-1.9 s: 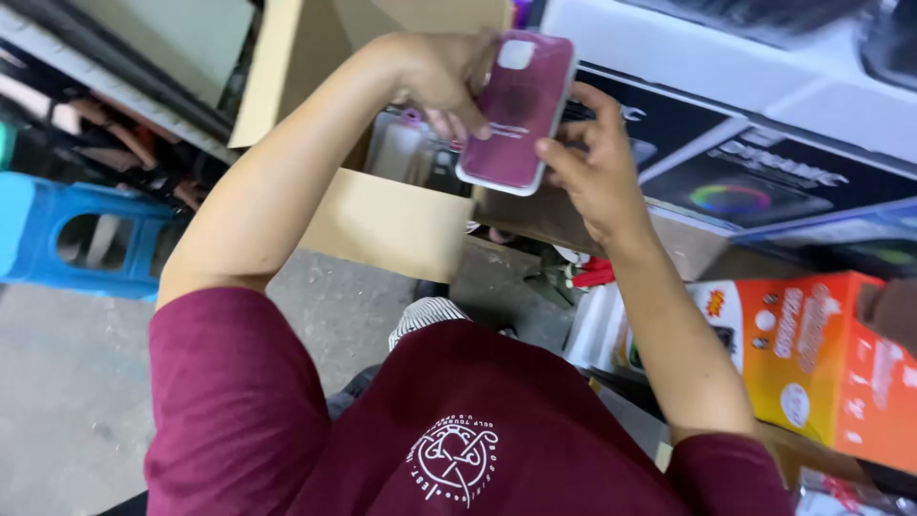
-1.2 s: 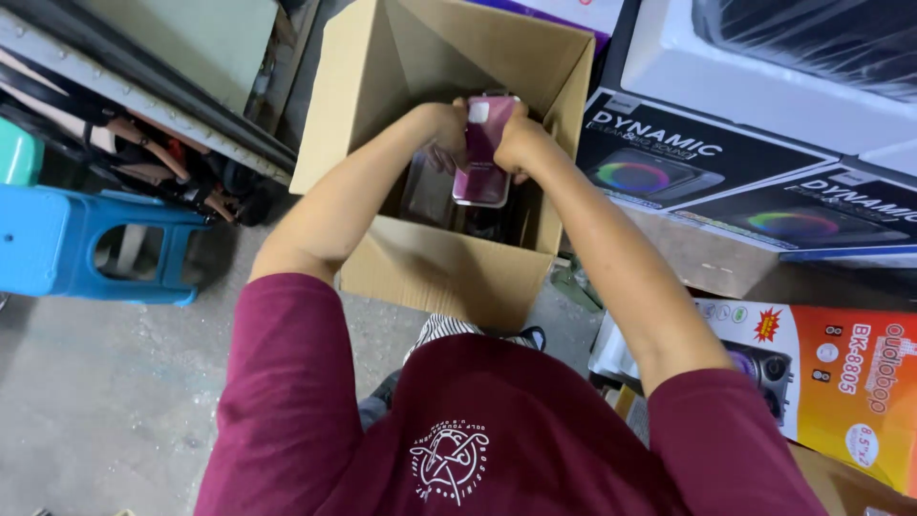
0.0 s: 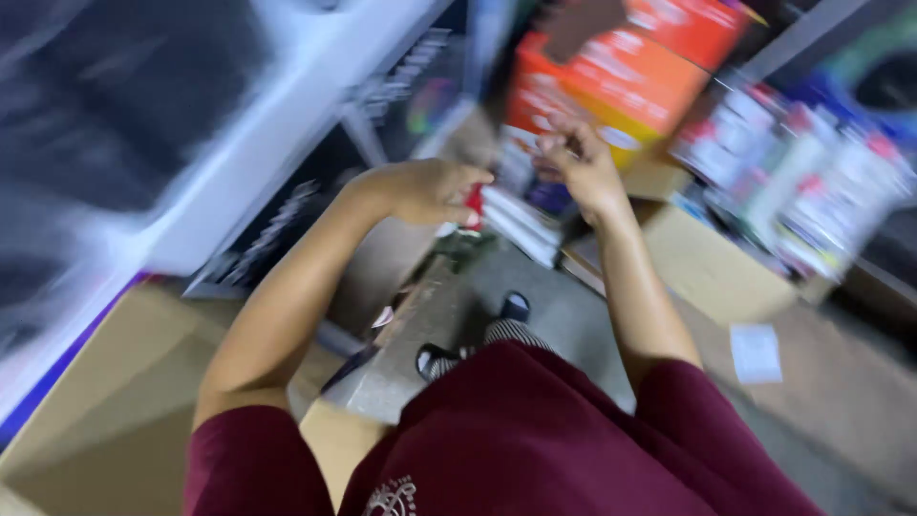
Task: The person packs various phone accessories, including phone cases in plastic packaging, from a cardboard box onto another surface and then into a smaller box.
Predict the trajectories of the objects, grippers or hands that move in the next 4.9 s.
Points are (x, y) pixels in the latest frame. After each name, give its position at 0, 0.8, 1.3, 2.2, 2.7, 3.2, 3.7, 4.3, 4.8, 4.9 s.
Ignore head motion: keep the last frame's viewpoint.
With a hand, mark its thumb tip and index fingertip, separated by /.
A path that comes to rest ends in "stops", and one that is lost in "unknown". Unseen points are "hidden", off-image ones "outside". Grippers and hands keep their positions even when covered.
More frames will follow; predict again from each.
packaged clear phone case with dark ring: (731, 136) (744, 121) (769, 42) (674, 83) (681, 80) (699, 47) (697, 48) (732, 4) (694, 37) (701, 58)
brown wiping cloth: (580, 23) (580, 23) (580, 23) hidden hidden (677, 73) (655, 99) (647, 40) (671, 81) (676, 56)
left hand: (467, 223)/(481, 183) (697, 164)/(688, 139) (694, 90)/(703, 69) (715, 63)/(729, 47) (721, 63)/(736, 38) (718, 75)/(730, 57) (688, 88)/(701, 61) (684, 39)/outside (711, 83)/(721, 75) (720, 65)/(737, 54)
right hand: (546, 144)/(553, 122) (702, 169)/(725, 166) (712, 111)/(738, 102) (653, 122)/(675, 110) (654, 118)/(672, 106) (666, 113)/(670, 105) (669, 116)/(683, 103) (670, 85)/(688, 82) (659, 103)/(671, 94) (651, 107)/(675, 94)

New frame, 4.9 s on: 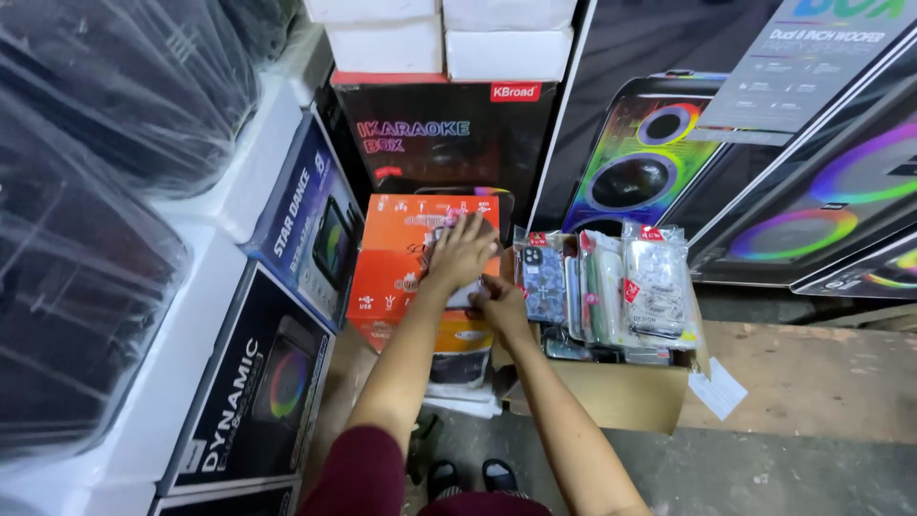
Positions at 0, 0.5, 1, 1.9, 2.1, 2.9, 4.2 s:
packaged clear phone case with dark ring: (464, 272) (455, 270) (450, 261) (456, 263) (456, 271) (454, 259) (448, 260)
brown wiping cloth: (461, 244) (461, 252) (450, 285) (473, 257) (455, 225) (442, 282) (406, 260)
left hand: (491, 247)/(498, 232) (478, 257)/(481, 234) (467, 287)/(465, 263) (491, 266)/(494, 249) (469, 224)/(466, 209) (457, 275)/(456, 252) (438, 259)/(402, 227)
right hand: (462, 302)/(475, 279) (464, 302)/(472, 282) (466, 296)/(472, 287) (469, 295)/(474, 276) (467, 300)/(484, 276) (464, 301)/(477, 279) (466, 284)/(476, 271)

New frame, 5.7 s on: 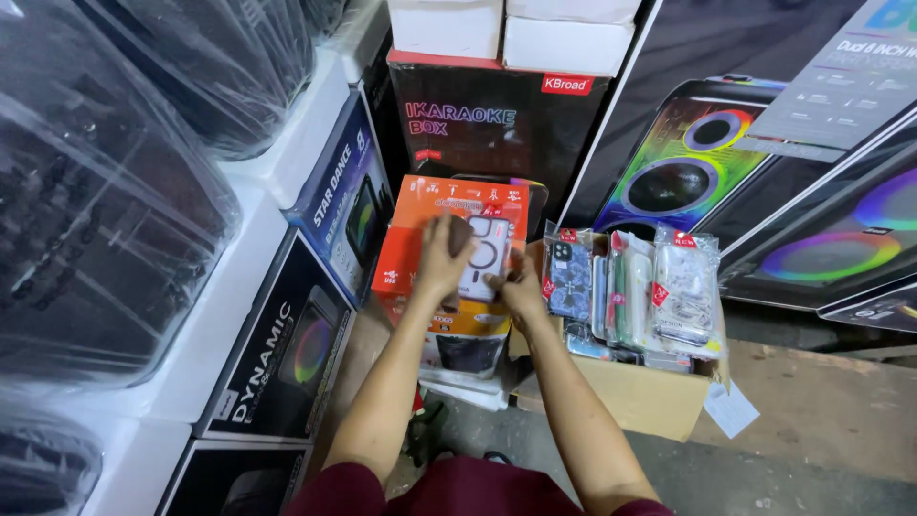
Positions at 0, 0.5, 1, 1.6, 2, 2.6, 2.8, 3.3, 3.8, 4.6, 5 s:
packaged clear phone case with dark ring: (486, 257) (490, 262) (486, 255) (369, 326) outside outside outside outside hidden hidden hidden
packaged blue patterned phone case: (569, 278) (569, 278) (569, 278) (569, 278) (569, 278) (569, 278) (569, 278) (569, 278) (569, 278) (583, 261) (489, 242)
brown wiping cloth: (457, 245) (471, 235) (423, 237) stops
left hand: (476, 243)/(449, 209) (495, 236)/(494, 214) (452, 235)/(451, 214) (358, 321)/(347, 305) outside outside outside outside outside/(386, 464) (567, 286)/(549, 262) (457, 242)/(454, 211)
right hand: (486, 274)/(514, 251) (494, 282)/(514, 258) (499, 274)/(521, 251) (413, 345)/(395, 304) outside outside outside outside (449, 343)/(443, 322) (590, 290)/(602, 285) (507, 264)/(520, 247)

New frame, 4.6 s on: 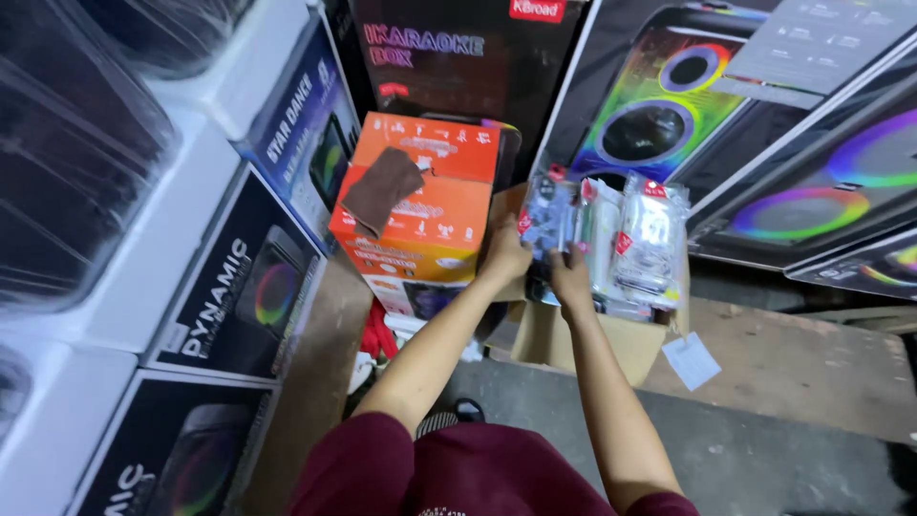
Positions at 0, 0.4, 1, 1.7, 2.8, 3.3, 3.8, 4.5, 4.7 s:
packaged blue patterned phone case: (549, 218) (454, 195) (449, 202) (428, 179) (435, 199) (430, 186) (442, 182) (443, 186) (450, 202)
brown wiping cloth: (381, 189) (391, 187) (450, 152) (404, 195) (445, 147) (428, 205) (397, 192) (426, 198) (449, 161)
left hand: (531, 242)/(515, 218) (419, 194)/(417, 161) (464, 159)/(473, 141) (423, 201)/(406, 169) (462, 151)/(463, 133) (447, 209)/(437, 181) (418, 195)/(394, 161) (457, 197)/(458, 180) (482, 159)/(482, 148)
right hand: (554, 247)/(568, 243) (471, 219)/(485, 202) (463, 222)/(468, 215) (447, 200)/(446, 177) (444, 227)/(461, 212) (457, 212)/(451, 209) (454, 218)/(469, 207) (450, 227)/(455, 218) (458, 223)/(458, 220)

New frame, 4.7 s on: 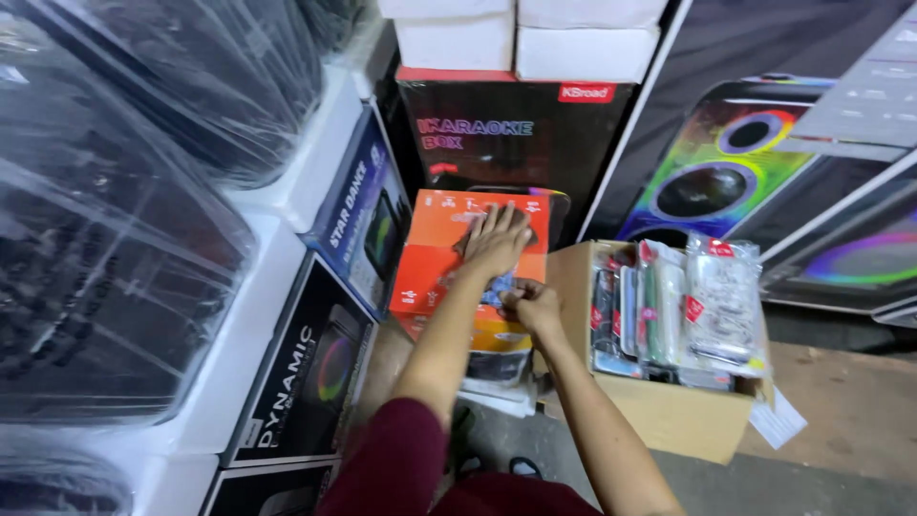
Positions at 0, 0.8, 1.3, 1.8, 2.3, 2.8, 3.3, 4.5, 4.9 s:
packaged blue patterned phone case: (499, 272) (487, 252) (506, 261) (455, 289) outside outside outside hidden hidden
brown wiping cloth: (496, 234) (481, 265) (442, 243) (437, 251) (431, 258) stops
left hand: (528, 230)/(526, 217) (507, 264)/(508, 245) (468, 233)/(465, 215) (434, 280)/(428, 268) outside outside outside (643, 359)/(648, 333) (700, 354)/(676, 313)
right hand: (507, 293)/(507, 289) (508, 292)/(508, 285) (511, 290)/(522, 275) (480, 339)/(488, 306) outside outside outside (742, 341)/(770, 326) (712, 336)/(739, 333)

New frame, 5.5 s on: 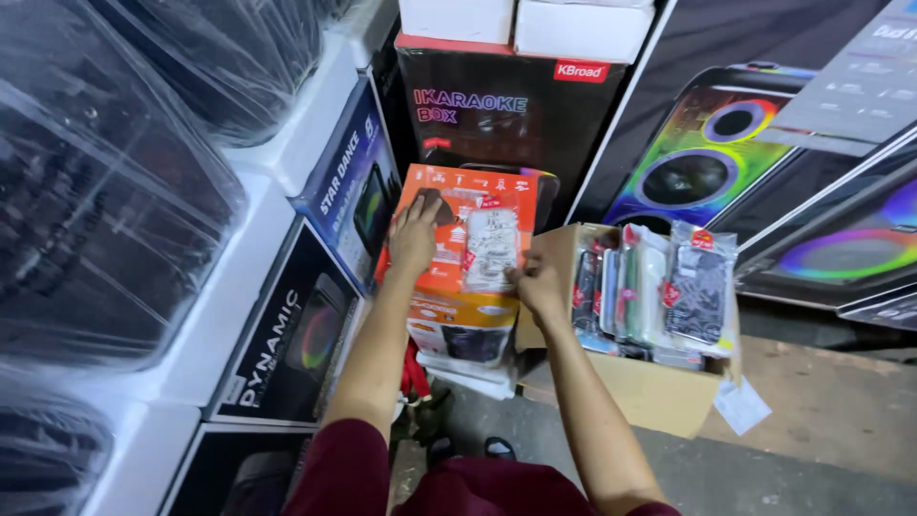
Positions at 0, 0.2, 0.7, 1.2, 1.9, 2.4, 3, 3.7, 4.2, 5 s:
packaged white patterned phone case: (490, 248) (482, 238) (490, 238) (492, 236) (496, 239) (496, 245) (493, 217) (504, 239) (501, 238) (508, 241)
brown wiping cloth: (427, 215) (496, 237) (496, 243) (452, 230) (477, 206) (485, 212) (468, 244) (499, 191) (488, 190) (444, 221)
left hand: (431, 226)/(439, 202) (501, 251)/(519, 221) (507, 264)/(509, 239) (470, 243)/(442, 217) (497, 206)/(497, 184) (506, 214)/(507, 191) (482, 227)/(454, 199) (522, 198)/(525, 183) (518, 185)/(515, 171) (469, 216)/(466, 193)
right hand: (510, 267)/(526, 256) (507, 274)/(516, 266) (519, 275)/(525, 256) (509, 257)/(529, 248) (501, 264)/(520, 251) (502, 266)/(517, 252) (504, 244)/(510, 239) (507, 271)/(520, 252) (503, 267)/(523, 244) (513, 274)/(528, 258)

